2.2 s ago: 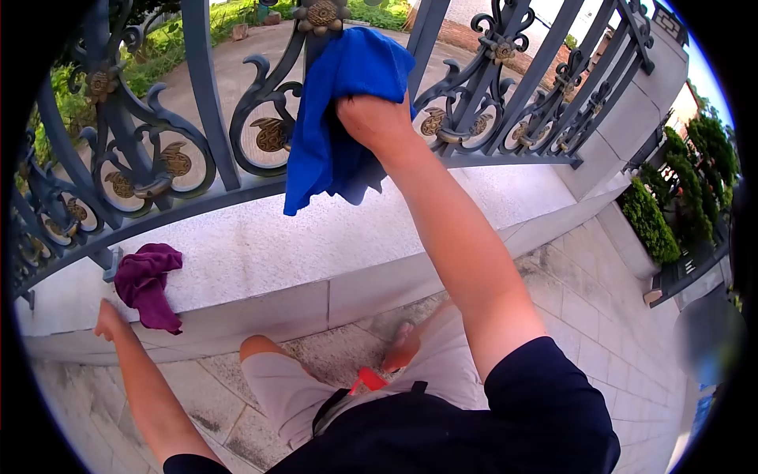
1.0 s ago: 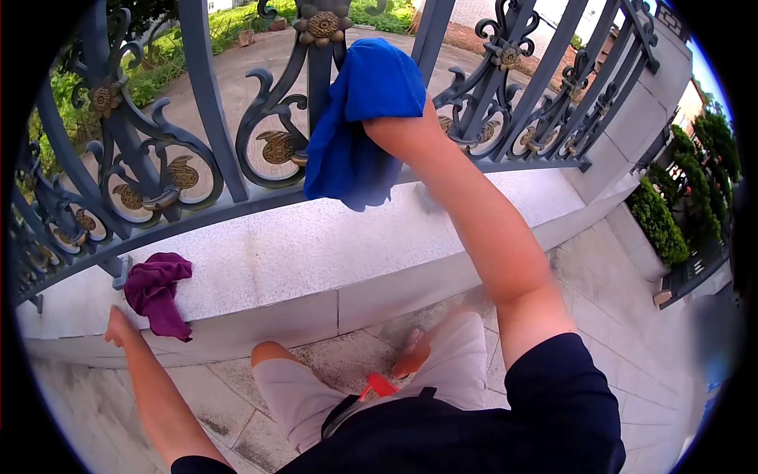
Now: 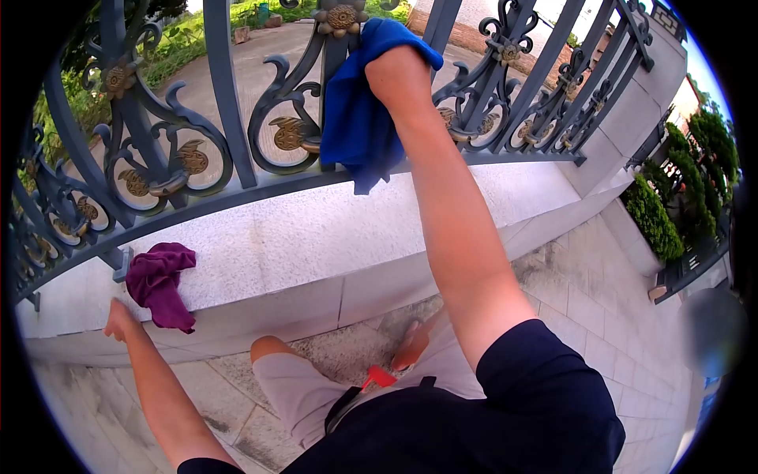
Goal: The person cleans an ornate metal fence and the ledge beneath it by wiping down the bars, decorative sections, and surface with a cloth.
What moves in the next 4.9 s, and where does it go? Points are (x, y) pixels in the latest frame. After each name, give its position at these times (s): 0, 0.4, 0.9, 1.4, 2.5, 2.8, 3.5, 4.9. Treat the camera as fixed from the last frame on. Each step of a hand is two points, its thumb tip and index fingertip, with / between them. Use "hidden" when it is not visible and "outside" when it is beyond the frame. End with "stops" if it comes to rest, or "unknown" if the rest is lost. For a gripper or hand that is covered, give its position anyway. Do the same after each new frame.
blue cleaning cloth: (361, 101) (368, 108) (366, 106) (403, 113) (380, 126) (379, 124) (379, 130) (385, 168)
right hand: (375, 51)/(368, 41) (375, 71)/(369, 55) (374, 73)/(371, 66) (384, 92)/(391, 71) (363, 98)/(374, 94) (353, 102)/(361, 89) (350, 132)/(354, 97) (347, 164)/(360, 137)

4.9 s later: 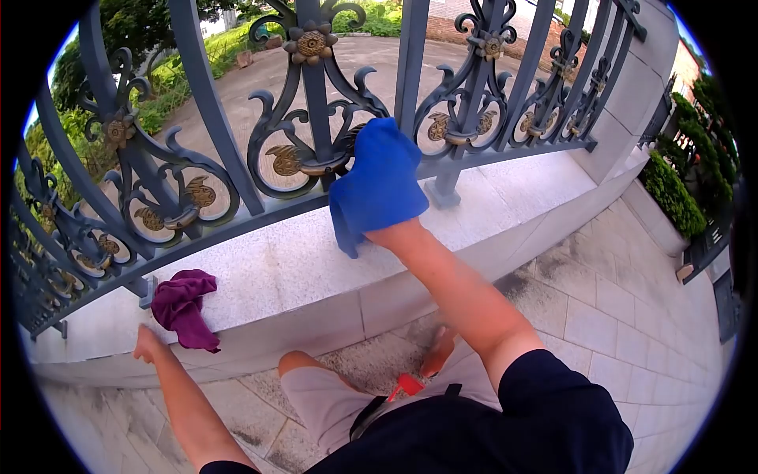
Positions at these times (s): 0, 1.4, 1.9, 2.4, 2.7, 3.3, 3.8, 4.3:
blue cleaning cloth: (379, 184) (315, 111) (326, 145) (286, 162) (317, 137) (301, 214) (230, 203) (276, 143)
left hand: (142, 324)/(139, 352) (141, 323)/(136, 353) (200, 348)/(186, 339) (295, 367)/(295, 359) (299, 374)/(297, 368) (332, 290)/(314, 261) (257, 187)/(248, 172) (279, 129)/(272, 109)
right hand: (342, 183)/(351, 156) (278, 110)/(287, 65) (301, 150)/(289, 113) (266, 157)/(266, 148) (309, 128)/(294, 108) (281, 222)/(278, 207) (410, 222)/(413, 219) (418, 226)/(421, 229)

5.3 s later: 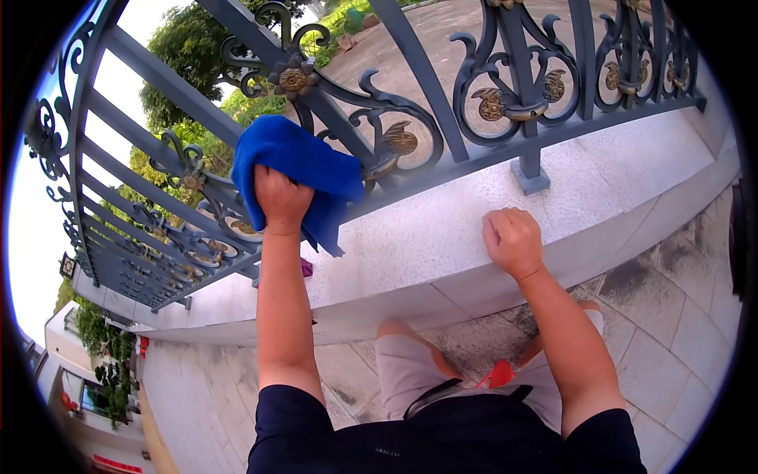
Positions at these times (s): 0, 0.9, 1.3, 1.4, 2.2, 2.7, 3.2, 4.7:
blue cleaning cloth: (302, 168) (314, 191) (304, 184) (307, 177) (306, 173) stops
left hand: (310, 158)/(294, 138) (312, 181)/(301, 162) (300, 168)/(288, 151) (303, 161)/(293, 143) (304, 138)/(298, 126) stops

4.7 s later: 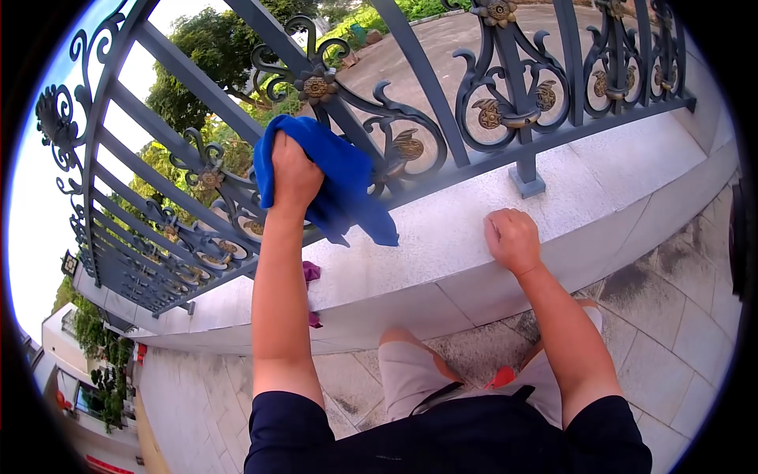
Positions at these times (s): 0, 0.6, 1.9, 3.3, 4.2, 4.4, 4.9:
blue cleaning cloth: (326, 172) (330, 173) (324, 171) (331, 162) (331, 167) (339, 164) (329, 167)
left hand: (322, 141)/(315, 131) (321, 142)/(315, 130) (321, 144)/(317, 131) (318, 130)/(315, 122) (318, 140)/(316, 132) (318, 126)/(314, 123) (320, 154)/(319, 134)

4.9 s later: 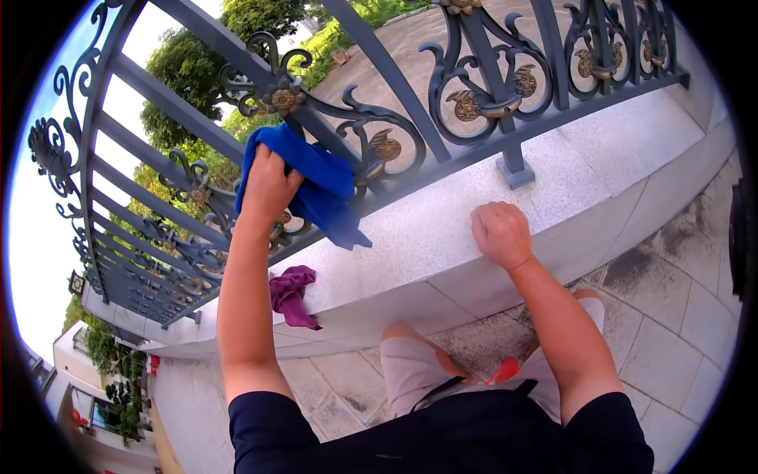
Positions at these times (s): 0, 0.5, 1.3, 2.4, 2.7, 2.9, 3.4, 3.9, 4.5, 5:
left hand: (298, 163)/(295, 144) (289, 127)/(287, 128) (289, 131)/(292, 131) (288, 129)/(292, 124) (288, 127)/(290, 124) (293, 125)/(291, 124) (290, 131)/(295, 126) (295, 129)/(286, 122) (286, 130)/(287, 128) (298, 158)/(284, 143)

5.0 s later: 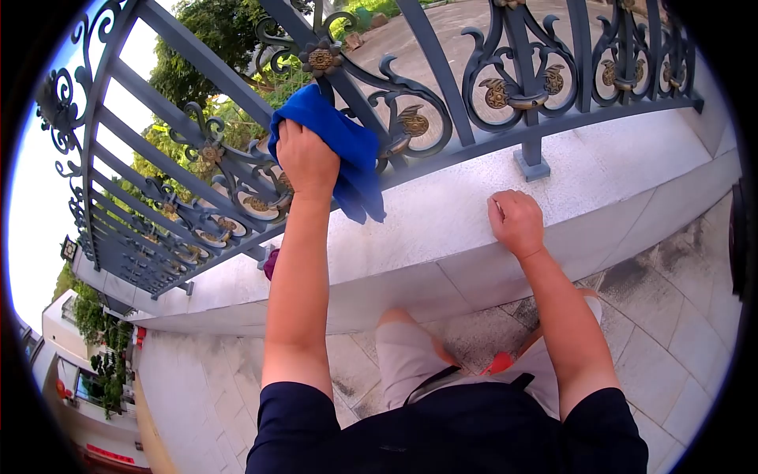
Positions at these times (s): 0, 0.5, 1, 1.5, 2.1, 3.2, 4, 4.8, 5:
blue cleaning cloth: (338, 142) (347, 136) (342, 173) (354, 155) (360, 168) (482, 198) (375, 115) (397, 113) (419, 105)
left hand: (325, 122)/(312, 105) (333, 100)/(315, 91) (350, 172)/(333, 154) (344, 130)/(322, 114) (343, 143)/(328, 130) (423, 290)/(428, 262) (345, 232)/(346, 229) (350, 245)/(348, 240) (348, 244)/(348, 241)
right hand: (494, 201)/(498, 206) (494, 201)/(497, 204) (494, 201)/(497, 205) (494, 201)/(497, 205) (494, 201)/(497, 204) (469, 189)/(464, 167) (354, 75)/(353, 67) (376, 86)/(370, 77) (404, 100)/(391, 85)

